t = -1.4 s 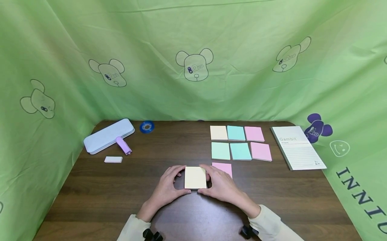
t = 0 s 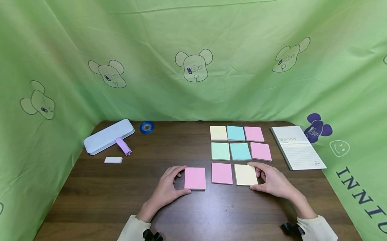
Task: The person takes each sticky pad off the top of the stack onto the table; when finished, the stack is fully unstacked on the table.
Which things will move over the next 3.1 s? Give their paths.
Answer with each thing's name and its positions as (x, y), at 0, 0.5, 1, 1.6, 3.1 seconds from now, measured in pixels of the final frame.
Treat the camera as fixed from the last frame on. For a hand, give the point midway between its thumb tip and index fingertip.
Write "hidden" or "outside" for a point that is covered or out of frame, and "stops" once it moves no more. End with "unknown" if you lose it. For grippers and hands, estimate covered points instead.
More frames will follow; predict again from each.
pink sticky pad: (195, 178) (195, 178) (195, 178) (195, 178) (204, 157)
right hand: (252, 178) (252, 178) (248, 175) (220, 177) (210, 159)

